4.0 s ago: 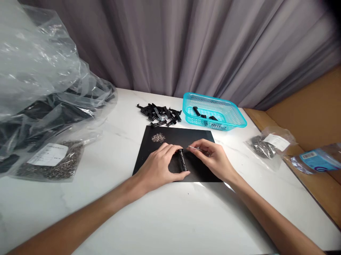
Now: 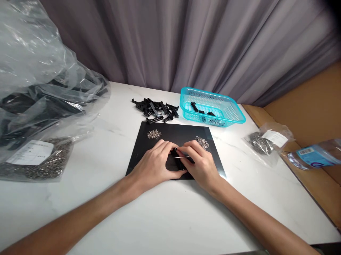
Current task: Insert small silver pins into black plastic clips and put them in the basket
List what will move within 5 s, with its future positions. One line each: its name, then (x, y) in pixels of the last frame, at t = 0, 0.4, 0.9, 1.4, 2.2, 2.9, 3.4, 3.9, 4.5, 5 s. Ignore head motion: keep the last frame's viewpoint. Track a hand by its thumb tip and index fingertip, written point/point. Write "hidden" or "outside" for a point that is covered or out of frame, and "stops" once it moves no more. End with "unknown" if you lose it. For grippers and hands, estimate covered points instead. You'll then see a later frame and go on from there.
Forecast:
black plastic clip: (177, 160) (178, 160) (177, 159) (177, 160) (179, 159) (179, 160) (177, 158) (177, 153) (183, 141) (214, 112)
thin white-tipped swab tool: (182, 157) (181, 156) (180, 159) (183, 158) (184, 147) (182, 148) hidden hidden hidden hidden
left hand: (183, 168)/(179, 153) (182, 168)/(178, 153) (181, 168)/(179, 157) (184, 169)/(180, 156) (183, 170)/(179, 153) (183, 169)/(181, 154) (183, 168)/(179, 150) (174, 159)/(179, 140) (176, 159)/(171, 131) (157, 132)/(154, 121)
right hand: (182, 152)/(178, 151) (182, 151)/(179, 152) (184, 156)/(179, 157) (183, 156)/(178, 156) (190, 141)/(188, 144) (187, 144)/(185, 147) (205, 132)/(200, 143) (181, 164)/(178, 157) (185, 149)/(185, 149) (223, 115)/(225, 110)

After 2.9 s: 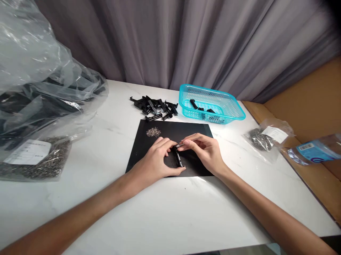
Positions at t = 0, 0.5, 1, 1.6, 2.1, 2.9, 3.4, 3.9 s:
black plastic clip: (178, 157) (176, 156) (176, 151) (182, 139) (212, 110) stops
black plastic clip: (154, 118) (154, 118) (154, 118) (154, 118) (154, 118) (151, 117) (162, 131) (174, 142)
left hand: (183, 167)/(180, 151) (182, 166)/(179, 148) (173, 157)/(178, 138) (175, 156)/(170, 129) (156, 130)/(152, 119) (146, 123)/(150, 122) (166, 136)/(166, 135) (179, 148)/(178, 131)
right hand: (186, 142)/(184, 144) (204, 129)/(199, 141) (181, 161)/(177, 154) (184, 147)/(184, 146) (223, 112)/(224, 107) (198, 149)/(188, 144) (199, 140)/(193, 143) (201, 142)/(196, 144)

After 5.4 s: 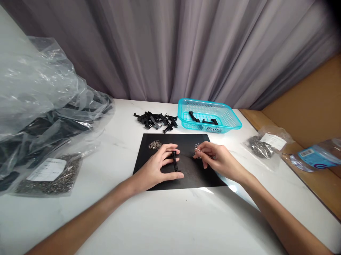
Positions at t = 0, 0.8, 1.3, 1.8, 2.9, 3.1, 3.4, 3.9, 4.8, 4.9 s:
black plastic clip: (175, 161) (180, 167) stops
left hand: (183, 178)/(178, 150) (184, 183)/(183, 158) (186, 183)/(182, 157) (186, 184)/(182, 157) (188, 181)/(181, 161) stops
right hand: (197, 152)/(197, 155) (191, 154)/(190, 154) (192, 152)/(194, 154) (190, 156)/(188, 157) (183, 159)/(182, 161) (183, 158)/(183, 160) (183, 158)/(182, 161) (186, 163)/(182, 166) (191, 151)/(187, 154) (191, 151)/(187, 155)

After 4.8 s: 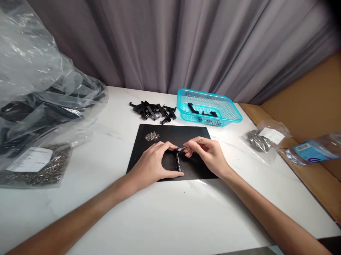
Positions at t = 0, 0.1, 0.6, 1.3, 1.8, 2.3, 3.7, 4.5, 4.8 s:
black plastic clip: (178, 161) (178, 161) (178, 160) (142, 126) (142, 126) (144, 127) (168, 147) (170, 148) (170, 147)
left hand: (183, 174)/(177, 153) (183, 174)/(178, 153) (182, 173)/(178, 152) (152, 130)/(138, 117) (153, 132)/(139, 119) (156, 133)/(143, 120) (170, 158)/(172, 136) (174, 160)/(173, 136) (174, 160)/(173, 136)
right hand: (189, 143)/(185, 146) (189, 143)/(185, 147) (192, 139)/(186, 147) (153, 157)/(147, 142) (152, 159)/(144, 146) (154, 161)/(146, 147) (176, 156)/(179, 156) (183, 153)/(180, 155) (183, 158)/(177, 158)

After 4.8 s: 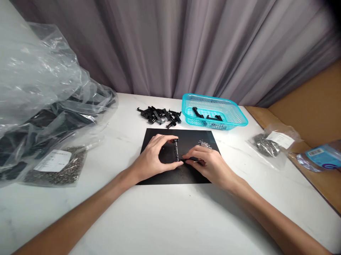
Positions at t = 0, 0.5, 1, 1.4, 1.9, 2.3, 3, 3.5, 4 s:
black plastic clip: (176, 150) (176, 152) (178, 154) (178, 154) (178, 153) (177, 153) (179, 157) (179, 159) (178, 156)
left hand: (180, 162)/(179, 139) (179, 162)/(181, 141) (180, 163)/(183, 142) (180, 163)/(182, 143) (177, 160)/(182, 142) (177, 160)/(181, 143) (178, 162)/(183, 146) (180, 164)/(186, 149) (182, 166)/(181, 146)
right hand: (189, 160)/(183, 160) (192, 157)/(184, 157) (190, 159)/(186, 161) (187, 159)/(187, 162) (182, 161)/(181, 164) (180, 161)/(180, 164) (181, 168)/(180, 169) (177, 170)/(182, 171) (196, 146)/(191, 155)

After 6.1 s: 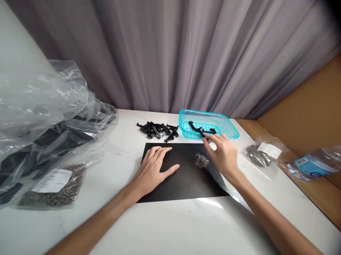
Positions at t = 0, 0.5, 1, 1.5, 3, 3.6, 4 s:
black plastic clip: (203, 135) (215, 131) stops
black plastic clip: (169, 138) (169, 138) (169, 138) (168, 138) (175, 165) (174, 168) (175, 168)
left hand: (176, 165)/(173, 150) (172, 161)/(171, 155) (171, 138)/(173, 132) (171, 140)/(169, 140) (169, 167)/(177, 164) (174, 169)/(177, 168) (173, 169)/(176, 170)
right hand: (205, 139)/(203, 136) (217, 137)/(214, 135) (200, 168)/(194, 163) (199, 161)/(198, 164) (202, 166)/(200, 165) (205, 162)/(198, 161) (206, 177)/(196, 174)

